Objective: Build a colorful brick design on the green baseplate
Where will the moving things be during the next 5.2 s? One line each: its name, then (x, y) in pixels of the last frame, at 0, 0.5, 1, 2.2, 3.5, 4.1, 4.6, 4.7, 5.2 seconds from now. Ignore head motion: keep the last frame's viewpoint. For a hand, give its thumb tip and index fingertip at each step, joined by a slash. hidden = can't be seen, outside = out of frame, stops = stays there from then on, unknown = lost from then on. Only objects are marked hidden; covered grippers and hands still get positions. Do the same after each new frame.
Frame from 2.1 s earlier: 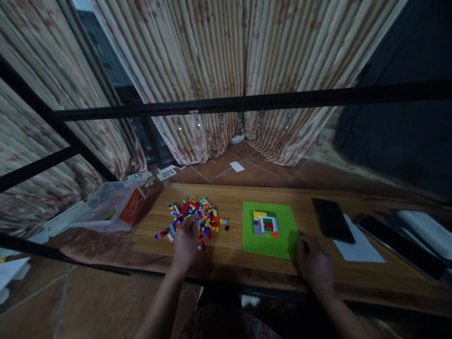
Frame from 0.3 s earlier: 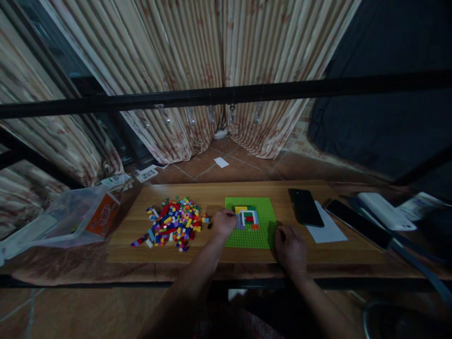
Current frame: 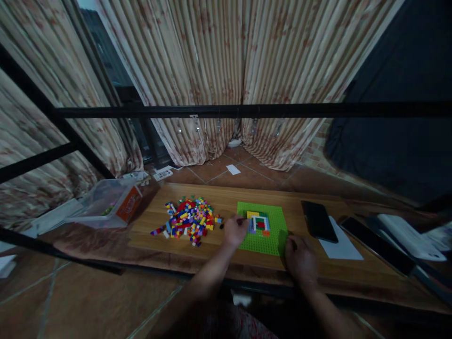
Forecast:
long red brick: hidden hidden hidden (243, 225) (252, 221) stops
left hand: (246, 223)/(247, 222) (194, 244)/(196, 241) (181, 233)/(187, 226) (244, 224)/(247, 222) (251, 221)/(251, 214) (250, 221)/(248, 216) (205, 248)/(208, 243) (192, 252)/(195, 246) (191, 253)/(190, 240)
right hand: (290, 241)/(288, 240) (290, 244)/(289, 242) (289, 244)/(289, 243) (290, 240)/(287, 240) (291, 239)/(287, 239) (290, 240)/(287, 240) (290, 239)/(289, 240) (289, 239)/(288, 239) (214, 236)/(208, 233)

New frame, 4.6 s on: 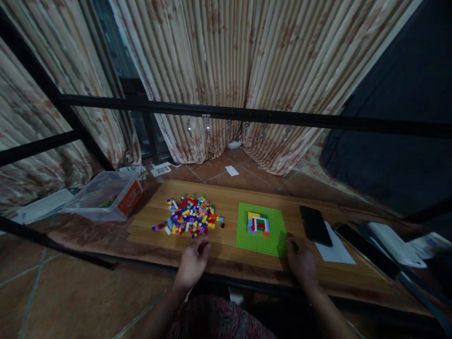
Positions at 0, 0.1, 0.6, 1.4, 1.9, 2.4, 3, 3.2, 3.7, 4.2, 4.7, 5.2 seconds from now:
narrow yellow brick: hidden hidden hidden hidden hidden (216, 234) (259, 239) (263, 229) stops
left hand: (208, 245)/(211, 241) (195, 248)/(198, 243) (193, 249)/(192, 237) (199, 235)/(196, 228) (198, 232)/(196, 228) (215, 229)/(217, 230) (237, 241)/(235, 245) (235, 241)/(233, 244) (236, 243)/(235, 244) (236, 243)/(235, 245) (236, 242)/(236, 243) (234, 235)/(232, 234)
right hand: (290, 241)/(288, 242) (289, 241)/(287, 241) (217, 235)/(211, 231) (208, 222)/(205, 223) (209, 221)/(206, 223) (216, 235)/(214, 235) (263, 241)/(258, 237) (269, 230)/(264, 229) (265, 228)/(262, 226) (264, 228)/(262, 226) (263, 225)/(264, 223) (263, 224)/(264, 223)

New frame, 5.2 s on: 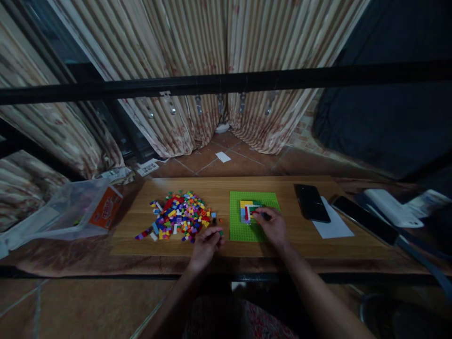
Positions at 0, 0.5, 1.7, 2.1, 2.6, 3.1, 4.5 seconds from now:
yellow brick: hidden hidden hidden hidden hidden (232, 209) (250, 209)
left hand: (223, 232)/(223, 230) (237, 226)/(235, 222) (204, 216)/(207, 213) (203, 217)/(208, 216) (209, 214)/(212, 211) (233, 214)/(236, 210) (249, 215)/(254, 212)
right hand: (255, 213)/(256, 210) (286, 223)/(282, 221) (281, 226)/(279, 223) stops

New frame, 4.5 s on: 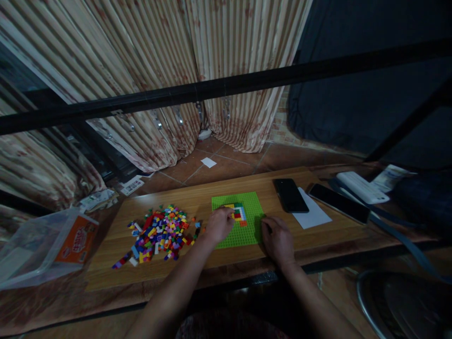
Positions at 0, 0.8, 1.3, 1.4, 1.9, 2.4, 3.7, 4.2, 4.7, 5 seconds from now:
short red brick: hidden hidden hidden hidden hidden hidden hidden (178, 253) (196, 276) (231, 249)
left hand: (231, 220)/(236, 216) (231, 217)/(234, 219) (231, 218)/(233, 215) (230, 218)/(233, 213) (228, 229)/(233, 218) (229, 229)/(233, 221) (166, 280)/(174, 270) (170, 263)/(177, 265) (200, 272)/(201, 283) (198, 263)/(199, 273)
right hand: (265, 224)/(260, 223) (265, 224)/(260, 223) (265, 224)/(260, 224) (265, 224)/(260, 224) (265, 224)/(260, 223) (263, 225)/(260, 224) (186, 245)/(184, 242) (180, 257)/(176, 250) (204, 280)/(194, 272) (235, 256)/(232, 249)

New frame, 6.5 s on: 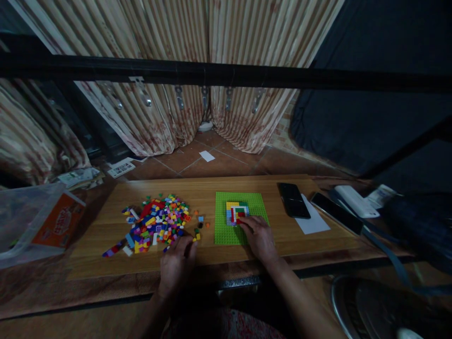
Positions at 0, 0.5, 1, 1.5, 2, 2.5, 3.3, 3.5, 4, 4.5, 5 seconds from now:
small yellow brick: (198, 236) (197, 237) (204, 246) (234, 254) (243, 252) (247, 222) stops
left hand: (194, 242)/(193, 242) (195, 243)/(194, 242) (203, 253)/(205, 248) (237, 258)/(235, 261) (244, 252)/(244, 257) (228, 234)/(227, 221) (227, 236)/(228, 224) stops
right hand: (242, 224)/(238, 221) (244, 230)/(237, 226) (249, 241)/(241, 228) (242, 264)/(234, 251) (250, 256)/(243, 247) (250, 226)/(248, 220) (248, 227)/(249, 222) stops

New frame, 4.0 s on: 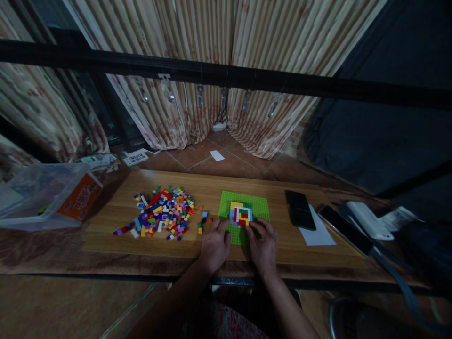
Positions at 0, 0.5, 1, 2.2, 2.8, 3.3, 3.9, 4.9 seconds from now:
left hand: (228, 234)/(231, 223) (229, 234)/(232, 224) (228, 234)/(232, 224) (228, 234)/(232, 224) (228, 234)/(232, 224) (228, 234)/(232, 224) (228, 234)/(232, 223) (225, 246)/(233, 237)
right hand: (249, 228)/(250, 224) (248, 226)/(249, 224) (249, 227)/(248, 225) (248, 226)/(248, 223) (246, 224)/(247, 223) (249, 226)/(249, 226) (251, 221)/(251, 223) (212, 217)/(210, 212)

